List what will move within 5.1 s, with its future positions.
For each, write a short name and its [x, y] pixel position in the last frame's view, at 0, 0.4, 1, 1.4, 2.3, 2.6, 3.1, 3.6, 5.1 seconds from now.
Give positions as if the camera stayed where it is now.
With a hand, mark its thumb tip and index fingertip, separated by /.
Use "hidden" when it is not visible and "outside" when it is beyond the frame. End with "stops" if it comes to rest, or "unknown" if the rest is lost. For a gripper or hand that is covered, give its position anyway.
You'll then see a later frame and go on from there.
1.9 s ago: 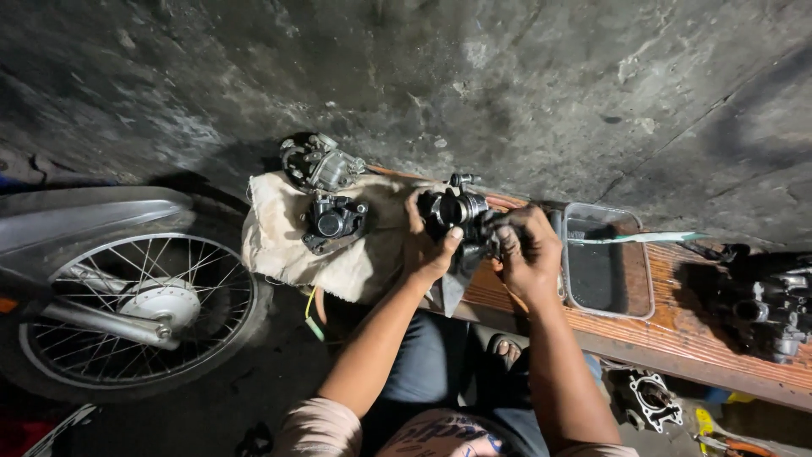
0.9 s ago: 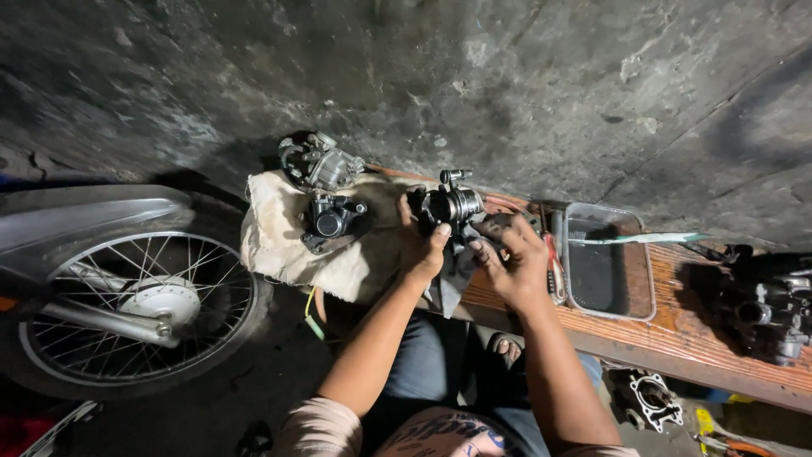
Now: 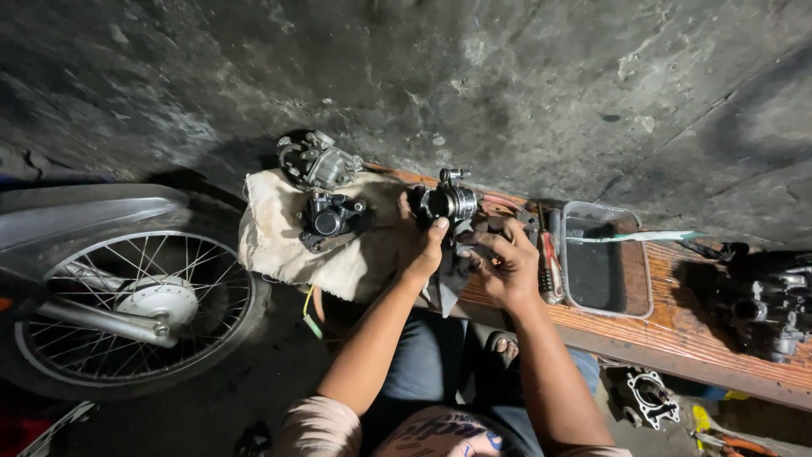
left hand: [440, 220]/[401, 191] [433, 214]/[396, 191] [454, 223]/[413, 193] [460, 228]/[418, 186] [477, 244]/[446, 193] [477, 233]/[455, 202] [478, 237]/[458, 196] [477, 223]/[457, 199] [473, 222]/[446, 191]
right hand: [463, 248]/[469, 238] [502, 222]/[505, 218] [495, 218]/[500, 213] [484, 214]/[492, 207] [509, 187]/[517, 183] [521, 188]/[524, 188] [498, 211]/[510, 195] [486, 229]/[491, 220] [471, 224]/[480, 202]

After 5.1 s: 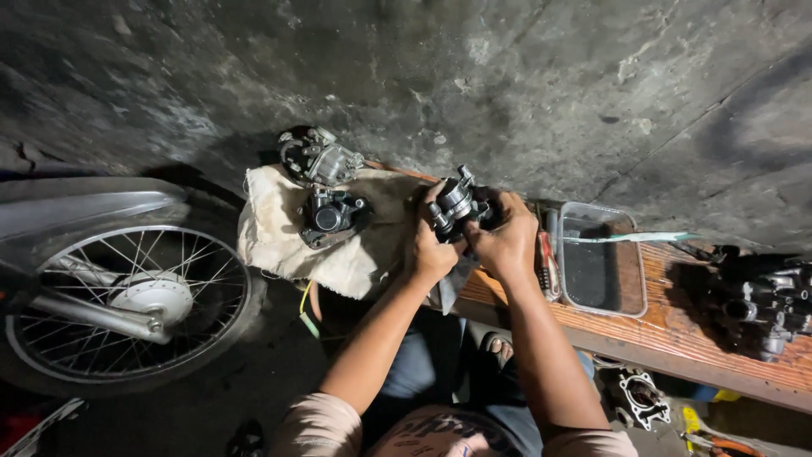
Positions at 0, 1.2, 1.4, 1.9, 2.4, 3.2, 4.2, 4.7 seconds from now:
left hand: [472, 220]/[446, 189] [471, 222]/[450, 196] [472, 226]/[453, 200] [468, 216]/[425, 181] [466, 237]/[436, 181] [460, 222]/[435, 180] [456, 235]/[442, 181] [474, 227]/[440, 193]
right hand: [470, 223]/[479, 200] [487, 209]/[495, 201] [499, 202]/[500, 195] [479, 223]/[473, 205] [472, 240]/[473, 226] [464, 239]/[459, 231] [467, 241]/[470, 235] [527, 205]/[520, 212]

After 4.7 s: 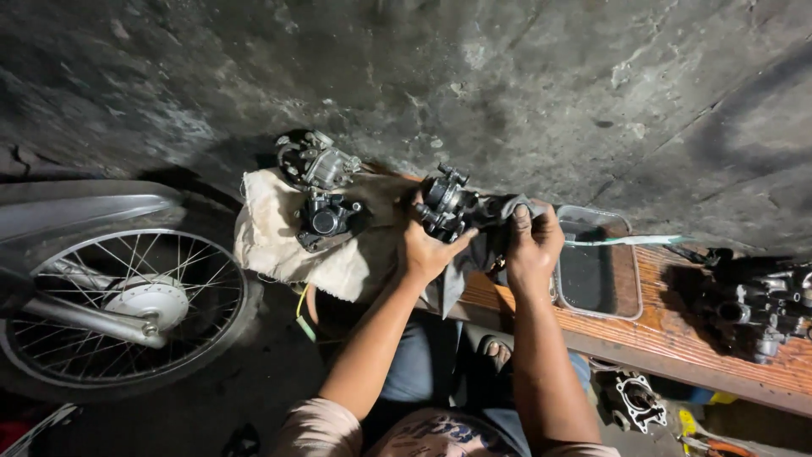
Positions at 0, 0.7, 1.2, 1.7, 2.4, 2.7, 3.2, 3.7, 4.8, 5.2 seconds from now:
left hand: [470, 229]/[436, 195] [449, 212]/[426, 188] [437, 207]/[441, 200] [438, 203]/[443, 197] [424, 204]/[427, 200] [416, 198]/[419, 196] [415, 199]/[419, 198] [417, 200]/[423, 198] [399, 188]/[429, 188] [414, 184]/[428, 190]
right hand: [522, 207]/[515, 215] [472, 237]/[472, 221] [493, 222]/[497, 209] [488, 218]/[489, 203] [473, 210]/[486, 203] [472, 223]/[480, 209] [452, 236]/[447, 235] [437, 241]/[439, 236] [482, 201]/[496, 201] [456, 203]/[467, 203]

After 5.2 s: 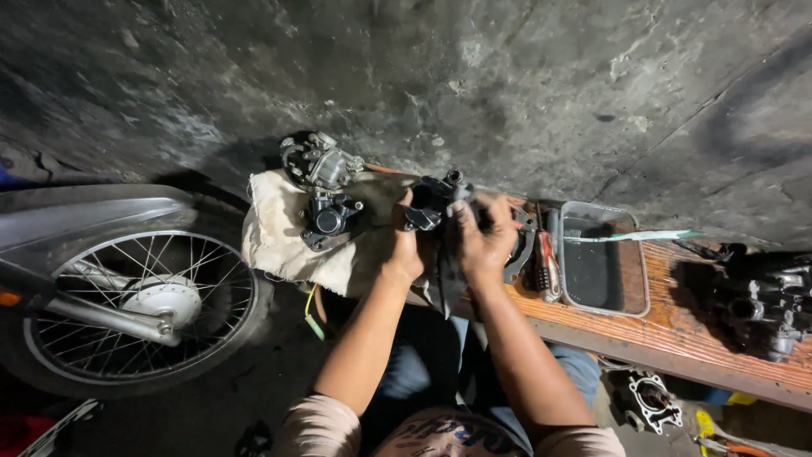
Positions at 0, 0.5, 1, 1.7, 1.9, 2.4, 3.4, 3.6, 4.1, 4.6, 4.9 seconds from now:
left hand: [416, 183]/[431, 188] [385, 180]/[403, 186] [408, 176]/[429, 180] [373, 202]/[400, 191] [380, 206]/[405, 201] [412, 213]/[404, 209] [413, 259]/[419, 208] [415, 275]/[411, 220] [430, 277]/[413, 219] [433, 271]/[430, 226] [432, 271]/[425, 223]
right hand: [458, 201]/[469, 201] [439, 229]/[442, 230] [427, 244]/[425, 239] [442, 270]/[447, 265] [444, 271]/[461, 259] [465, 231]/[467, 211] [432, 233]/[433, 222] [428, 241]/[429, 210] [438, 235]/[440, 226] [435, 216]/[441, 203] [438, 213]/[440, 207]

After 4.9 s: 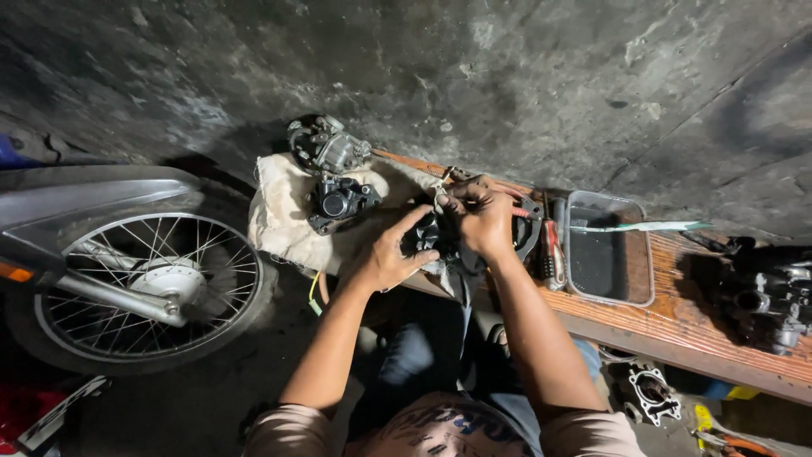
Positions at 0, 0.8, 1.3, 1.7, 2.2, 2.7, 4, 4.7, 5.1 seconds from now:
left hand: [436, 254]/[430, 206] [439, 257]/[429, 209] [438, 256]/[440, 228] [428, 251]/[413, 224] [429, 246]/[418, 213] [436, 255]/[424, 204] [427, 219]/[420, 185] [435, 238]/[412, 179] [426, 253]/[426, 191]
right hand: [443, 197]/[446, 191] [459, 174]/[461, 177] [449, 174]/[451, 171] [469, 170]/[468, 173] [434, 212]/[443, 202] [455, 196]/[457, 194] [433, 210]/[439, 205] [478, 185]/[479, 189] [455, 197]/[458, 197]

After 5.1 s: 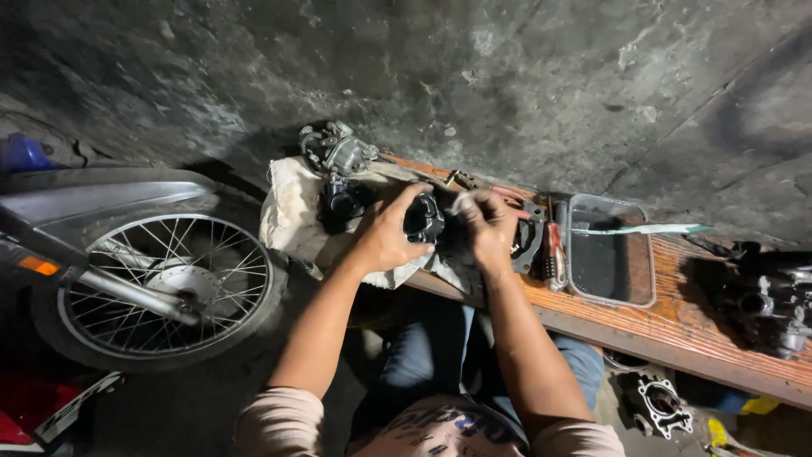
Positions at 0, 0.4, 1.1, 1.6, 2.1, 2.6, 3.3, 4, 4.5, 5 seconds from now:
left hand: [430, 250]/[432, 190] [425, 244]/[422, 184] [420, 244]/[419, 186] [427, 242]/[431, 181] [425, 240]/[429, 183] [426, 245]/[430, 186] [424, 248]/[428, 189] [426, 250]/[423, 190] [415, 261]/[394, 204] [435, 254]/[411, 205]
right hand: [460, 196]/[462, 197] [435, 221]/[440, 222] [434, 205]/[437, 206] [428, 199]/[435, 197] [434, 208]/[437, 209] [433, 186]/[437, 187] [433, 188]/[434, 187] [453, 223]/[454, 215] [479, 196]/[479, 200] [454, 203]/[459, 198]

